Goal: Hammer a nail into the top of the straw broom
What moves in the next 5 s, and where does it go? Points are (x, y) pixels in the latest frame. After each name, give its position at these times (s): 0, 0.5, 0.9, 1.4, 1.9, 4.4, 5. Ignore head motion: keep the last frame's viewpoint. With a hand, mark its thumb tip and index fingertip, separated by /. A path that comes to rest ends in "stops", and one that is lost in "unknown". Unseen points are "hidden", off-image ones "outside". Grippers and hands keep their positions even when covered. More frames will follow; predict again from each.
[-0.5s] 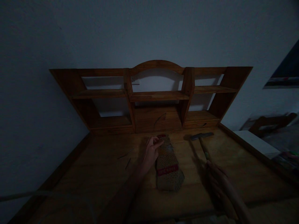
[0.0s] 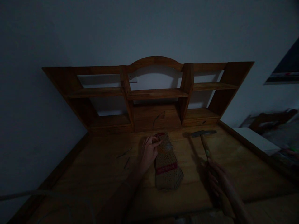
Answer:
thin metal nail: (127, 163) (127, 163) (127, 163) (127, 163) (127, 163) hidden (151, 137)
right hand: (209, 162)/(208, 171) (210, 162)/(207, 168) (209, 164)/(206, 166) (209, 162)/(208, 169) (209, 163)/(205, 164) (208, 163)/(202, 164) (206, 162)/(202, 162)

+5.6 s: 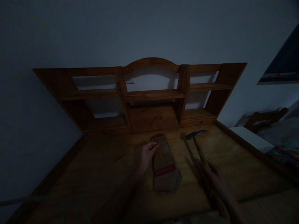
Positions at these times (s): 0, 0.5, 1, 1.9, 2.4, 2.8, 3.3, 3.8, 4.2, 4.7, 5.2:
wooden-handled hammer: (204, 159) (204, 160) (203, 161) (183, 161) (182, 163) (183, 160) (183, 161) (182, 162) (183, 164) (181, 163) (181, 158)
right hand: (202, 163)/(199, 162) (201, 163)/(199, 163) (203, 163)/(198, 164) (181, 165)/(183, 165) (180, 166)/(183, 171) (179, 162)/(182, 168) (180, 163)/(183, 170) (180, 165)/(182, 171) (180, 164)/(182, 172) (178, 165)/(181, 172) (178, 158)/(182, 166)

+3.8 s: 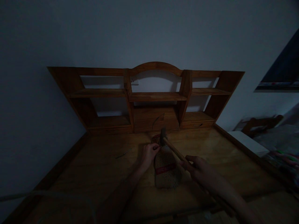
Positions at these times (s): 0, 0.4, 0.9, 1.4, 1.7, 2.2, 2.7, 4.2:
wooden-handled hammer: (184, 159) (184, 161) (182, 161) (183, 156) (183, 156) (182, 154) (182, 155) (182, 159)
right hand: (181, 162)/(183, 168) (182, 161)/(183, 169) (180, 162)/(182, 169) (180, 156)/(183, 163) (181, 156)/(182, 163) (179, 154)/(180, 160) (178, 155)/(180, 161) (180, 161)/(181, 167)

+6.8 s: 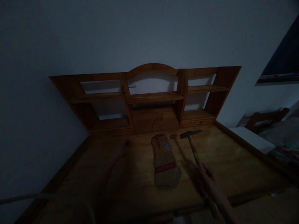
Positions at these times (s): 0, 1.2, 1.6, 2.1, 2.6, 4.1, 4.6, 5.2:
wooden-handled hammer: (198, 160) (199, 161) (198, 160) (198, 160) (198, 161) (187, 157) (186, 158) (184, 162)
left hand: (134, 142)/(133, 143) (159, 148)/(160, 149) stops
right hand: (197, 166)/(195, 167) (198, 166)/(198, 171) (198, 167)/(197, 170) (197, 166)/(197, 170) (197, 166)/(195, 168) (187, 160)/(187, 164) (185, 159)/(187, 165) (182, 163)/(183, 169)

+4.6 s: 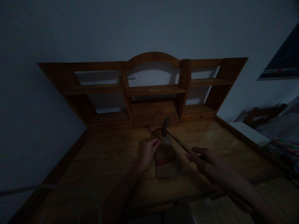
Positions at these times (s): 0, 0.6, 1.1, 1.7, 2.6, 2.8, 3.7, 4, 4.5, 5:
wooden-handled hammer: (189, 152) (186, 155) (188, 151) (188, 152) (184, 156) (187, 150) (197, 151) (196, 151) (196, 152) (191, 154)
left hand: (161, 143)/(161, 143) (160, 143)/(162, 143) (160, 144)/(162, 142) (160, 143)/(161, 142) (159, 144)/(161, 144) (160, 144)/(161, 143) (156, 145)/(164, 141) (156, 144)/(161, 136) (158, 141)/(159, 137) (161, 143)/(161, 143)
right hand: (188, 153)/(189, 158) (185, 156)/(185, 162) (187, 154)/(188, 159) (186, 153)/(188, 159) (183, 156)/(182, 158) (188, 154)/(190, 150) (195, 157)/(193, 157) (193, 156)/(192, 157) (193, 156)/(192, 157) (189, 160)/(190, 163)

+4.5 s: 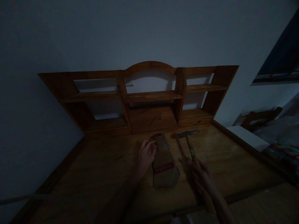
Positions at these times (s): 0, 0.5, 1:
wooden-handled hammer: (194, 159) (188, 161) (180, 166)
left hand: (155, 148)/(156, 143) (158, 150)/(158, 149) (157, 150)/(158, 151)
right hand: (191, 163)/(190, 164) (186, 167)/(187, 170) (177, 173)/(176, 172)

